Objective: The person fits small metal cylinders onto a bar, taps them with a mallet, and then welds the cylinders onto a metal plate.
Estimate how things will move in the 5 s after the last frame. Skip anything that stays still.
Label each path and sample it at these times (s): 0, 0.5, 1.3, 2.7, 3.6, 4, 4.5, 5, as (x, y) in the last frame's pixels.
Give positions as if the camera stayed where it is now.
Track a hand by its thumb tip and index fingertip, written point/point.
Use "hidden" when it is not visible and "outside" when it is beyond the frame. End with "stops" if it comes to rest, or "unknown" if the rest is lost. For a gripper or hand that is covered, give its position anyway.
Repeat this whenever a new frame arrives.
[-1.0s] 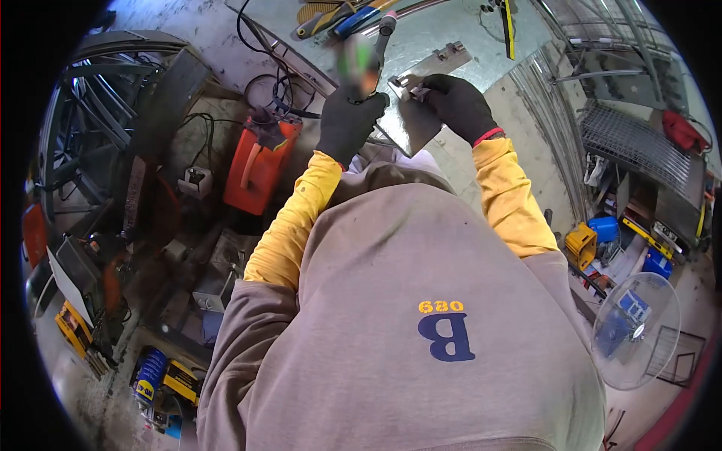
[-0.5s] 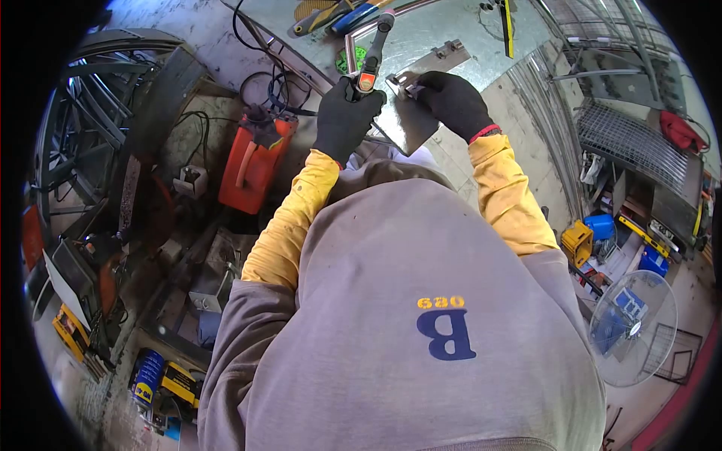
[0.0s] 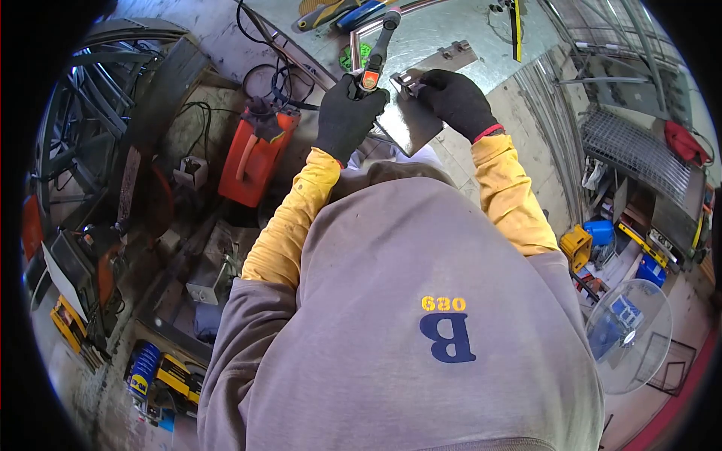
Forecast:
TIG welding torch with pink nozzle: (373, 68) (373, 67) (373, 66) (341, 80) (333, 127) (336, 135) (341, 132) (357, 125)
left hand: (384, 93)/(376, 94) (384, 93)/(375, 91) (384, 94)/(375, 93) (354, 103)/(334, 74) (334, 156)/(329, 137) (331, 164)/(326, 144) (336, 166)/(329, 142) (355, 151)/(354, 141)

